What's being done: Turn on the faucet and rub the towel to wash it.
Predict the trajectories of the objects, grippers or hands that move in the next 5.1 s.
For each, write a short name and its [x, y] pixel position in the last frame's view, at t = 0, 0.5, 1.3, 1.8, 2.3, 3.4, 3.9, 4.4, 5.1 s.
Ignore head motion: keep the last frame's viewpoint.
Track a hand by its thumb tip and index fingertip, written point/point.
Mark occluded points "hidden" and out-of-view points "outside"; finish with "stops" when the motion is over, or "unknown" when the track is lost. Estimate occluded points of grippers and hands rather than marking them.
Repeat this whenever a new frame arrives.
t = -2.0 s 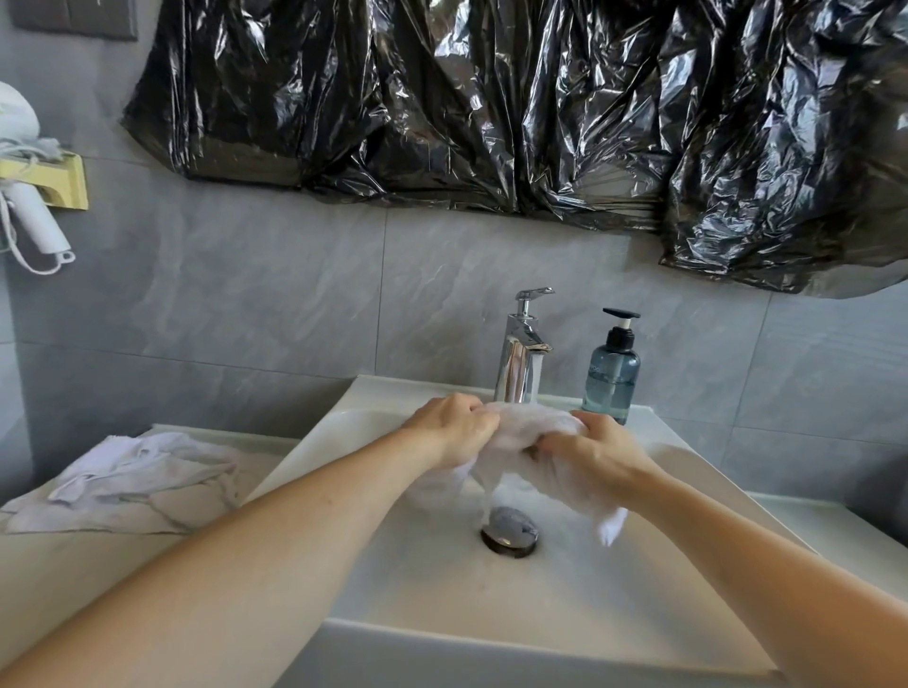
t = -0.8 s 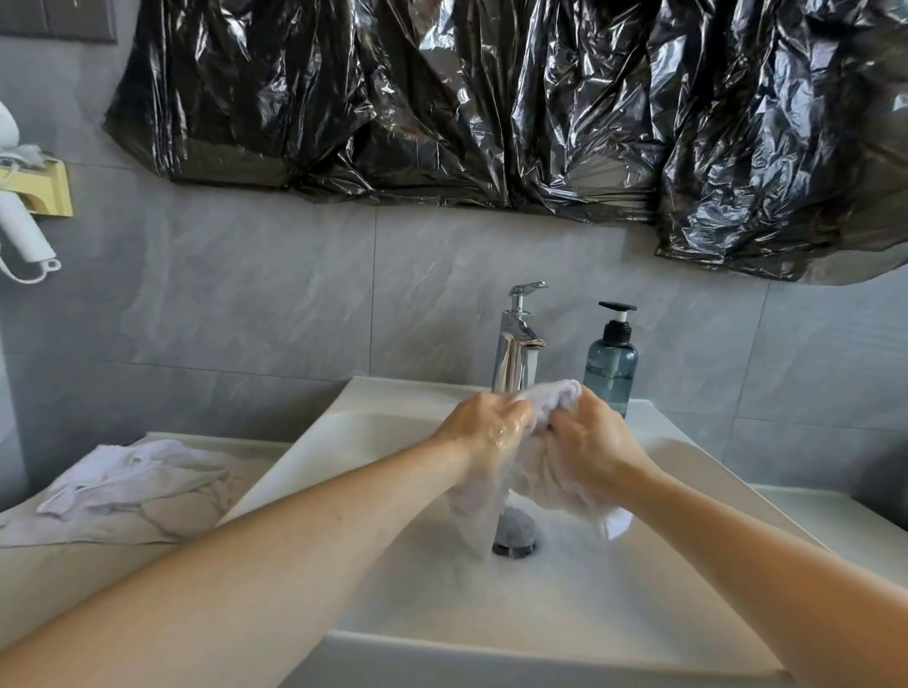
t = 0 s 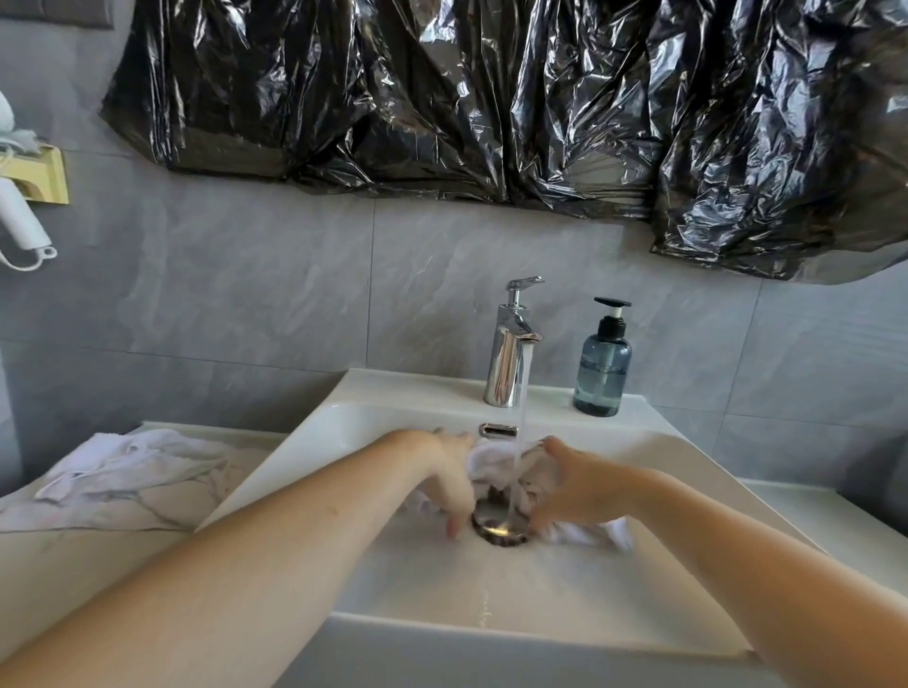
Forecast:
wet white towel with orange mark: [508, 475] [507, 449] [516, 430] [518, 444] [508, 480] [518, 451] [504, 454] [515, 447] [516, 424]
left hand: [457, 524]/[462, 459] [501, 392]/[496, 434] [502, 388]/[506, 413] [523, 408]/[507, 431] [477, 510]/[471, 439] [523, 409]/[517, 421] [504, 391]/[510, 410] [502, 407]/[509, 421] [481, 394]/[472, 401]
right hand: [533, 524]/[536, 459] [523, 437]/[535, 412] [529, 413]/[545, 405] [526, 421]/[550, 402] [518, 531]/[530, 439] [541, 424]/[535, 414] [523, 432]/[512, 406] [540, 418]/[527, 401] [561, 420]/[540, 386]

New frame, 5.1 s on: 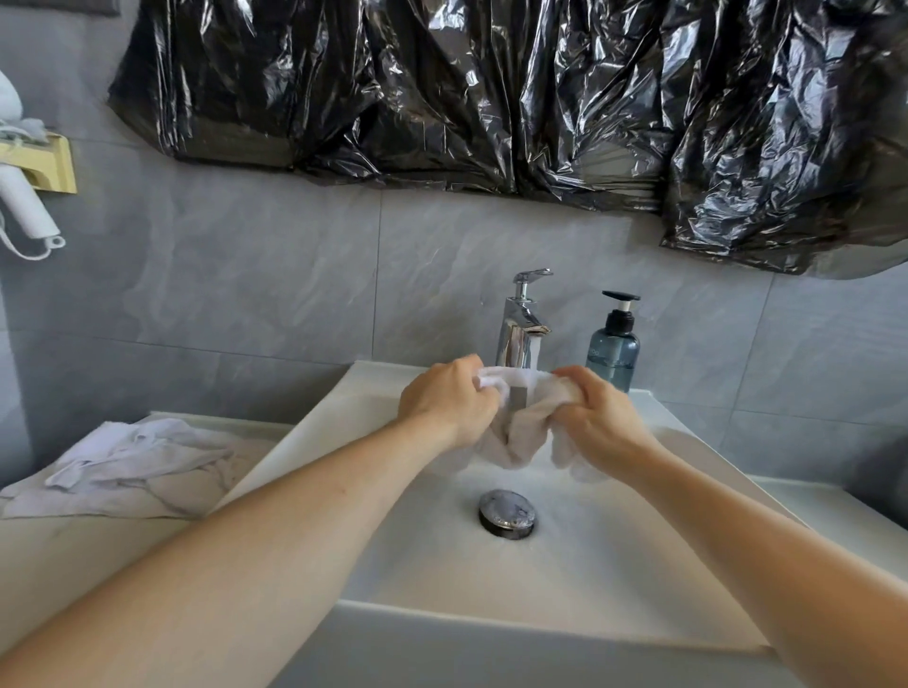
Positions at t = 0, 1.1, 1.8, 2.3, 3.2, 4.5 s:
wet white towel with orange mark: [522, 417] [524, 466] [519, 466] [531, 437] [517, 445] [515, 477]
left hand: [487, 387]/[478, 394] [489, 426]/[479, 447] [467, 463]/[471, 453] [508, 415]/[521, 414] [507, 415]/[516, 425] [476, 479]/[476, 434]
right hand: [567, 413]/[547, 380] [544, 426]/[541, 449] [535, 459]/[541, 457] [548, 409]/[549, 410] [529, 403]/[524, 397] [530, 493]/[529, 444]

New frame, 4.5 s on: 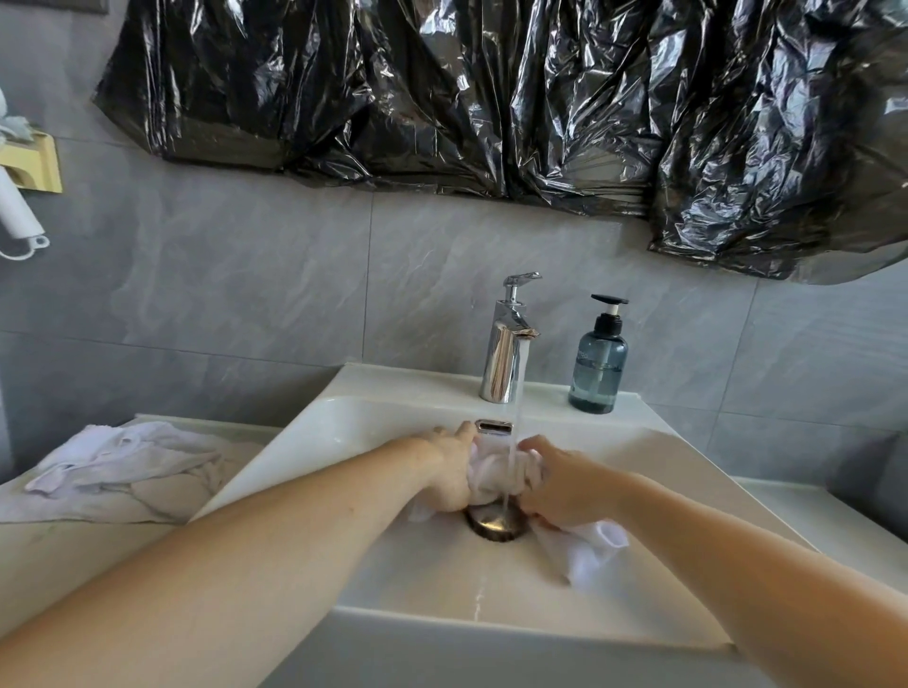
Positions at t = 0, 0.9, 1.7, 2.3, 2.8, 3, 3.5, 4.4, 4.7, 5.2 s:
wet white towel with orange mark: [505, 479] [507, 437] [505, 481] [503, 473] [503, 430] [510, 432] [507, 427] [514, 431] [507, 438] [511, 464]
left hand: [465, 482]/[466, 437] [480, 408]/[499, 388] [487, 455]/[482, 432] [478, 436]/[462, 430] [504, 377]/[490, 397] [502, 385]/[495, 401] [500, 421]/[487, 396] [496, 430]/[500, 406] [504, 423]/[499, 410] [485, 482]/[472, 435]
right hand: [519, 495]/[519, 447] [511, 413]/[526, 388] [490, 511]/[520, 482] [519, 457]/[535, 445] [522, 419]/[536, 409] [525, 412]/[541, 406] [510, 418]/[533, 413] [527, 426]/[541, 420] [528, 420]/[539, 413] [546, 446]/[542, 445]

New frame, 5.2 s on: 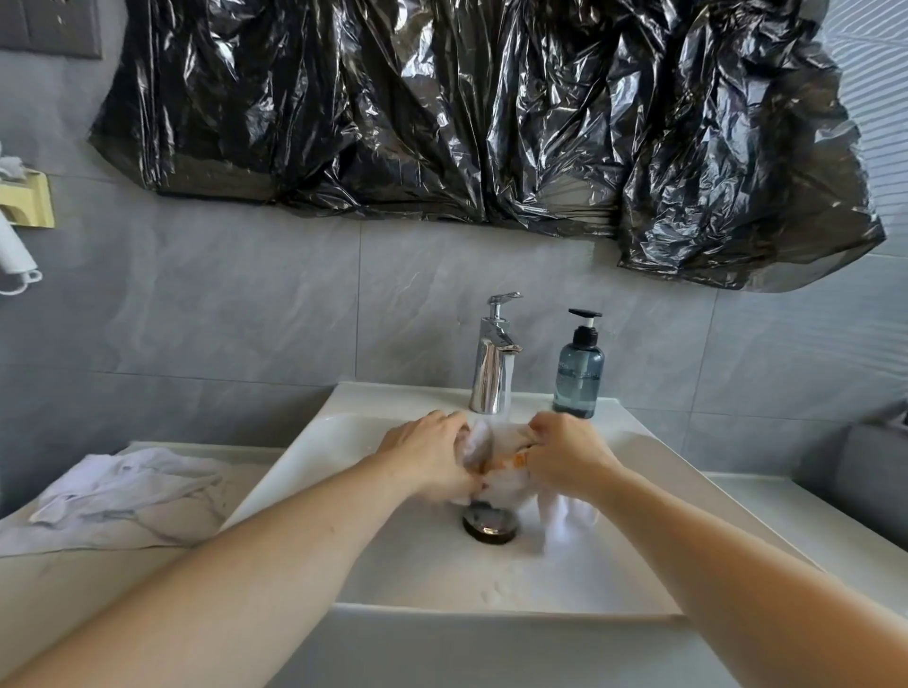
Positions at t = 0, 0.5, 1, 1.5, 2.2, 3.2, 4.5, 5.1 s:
wet white towel with orange mark: [502, 471] [498, 473] [483, 453] [498, 448] [484, 479] [499, 443] [488, 488] [499, 439]
left hand: [480, 488]/[465, 445] [463, 483]/[471, 454] [474, 420]/[483, 424] [486, 432]/[489, 444] [480, 485]/[459, 422] [485, 404]/[492, 428] [435, 483]/[445, 466] [476, 430]/[483, 405]
right hand: [533, 452]/[530, 451] [521, 491]/[530, 458] [495, 429]/[509, 433] [524, 417]/[529, 431] [476, 506]/[498, 461] [518, 413]/[528, 422] [510, 507]/[521, 484] [516, 434]/[522, 419]

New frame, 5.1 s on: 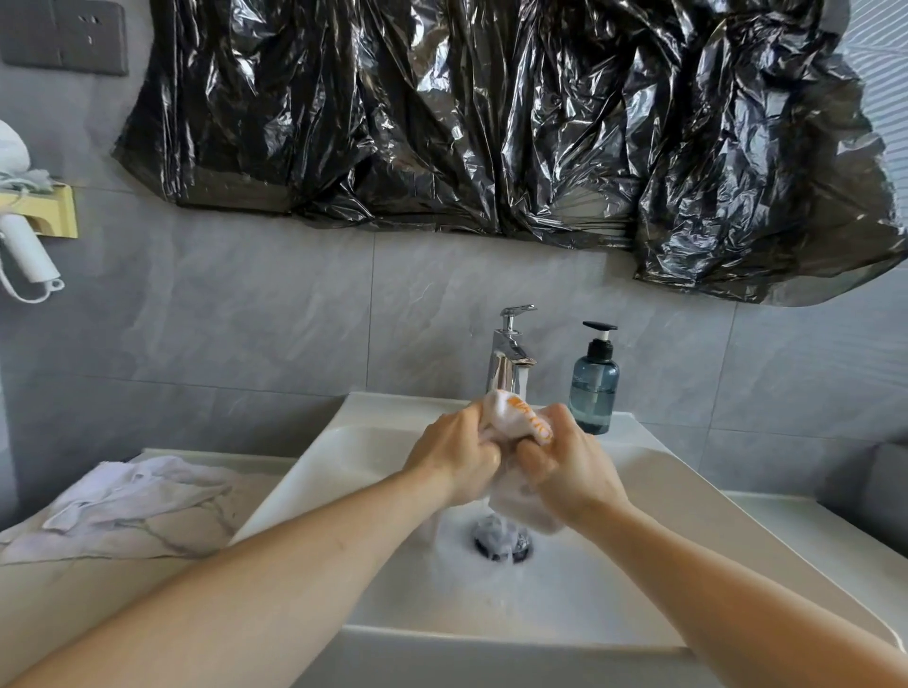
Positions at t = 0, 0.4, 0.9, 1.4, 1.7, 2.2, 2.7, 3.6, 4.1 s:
wet white towel with orange mark: [512, 454] [521, 455] [521, 472] [500, 503] [502, 504] [496, 455] [502, 462] [504, 499] [515, 522]
left hand: [488, 445]/[496, 418] [504, 454]/[507, 459] [485, 466]/[490, 471] [491, 512]/[468, 448] [469, 516]/[455, 495] [454, 439]/[449, 431] [478, 444]/[473, 442] [460, 507]/[475, 472] [467, 519]/[471, 483]
right hand: [529, 449]/[535, 434] [545, 434]/[551, 433] [543, 440]/[542, 430] [509, 516]/[536, 466] [519, 535]/[529, 479] [515, 470]/[515, 436] [510, 450]/[522, 430] [527, 498]/[530, 478] [540, 576]/[542, 510]

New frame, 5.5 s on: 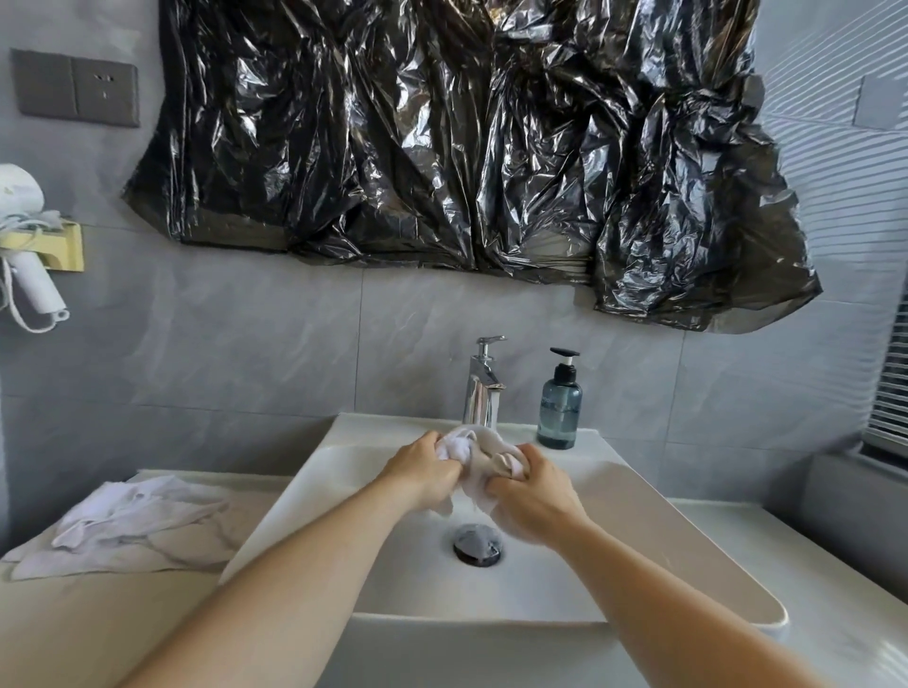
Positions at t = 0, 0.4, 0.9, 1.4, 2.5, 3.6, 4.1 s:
wet white towel with orange mark: [481, 461] [484, 462] [486, 458] [481, 457] [478, 515] [482, 467] [495, 517]
left hand: [459, 464]/[451, 456] [478, 426]/[476, 451] [470, 411]/[472, 436] [463, 407]/[474, 431] [437, 555]/[440, 500] [488, 441]/[495, 440] [476, 469]/[478, 489]
right hand: [493, 485]/[500, 467] [501, 453]/[512, 450] [504, 423]/[510, 433] [499, 427]/[503, 429] [486, 560]/[501, 490] [488, 429]/[495, 447] [507, 484]/[521, 494]

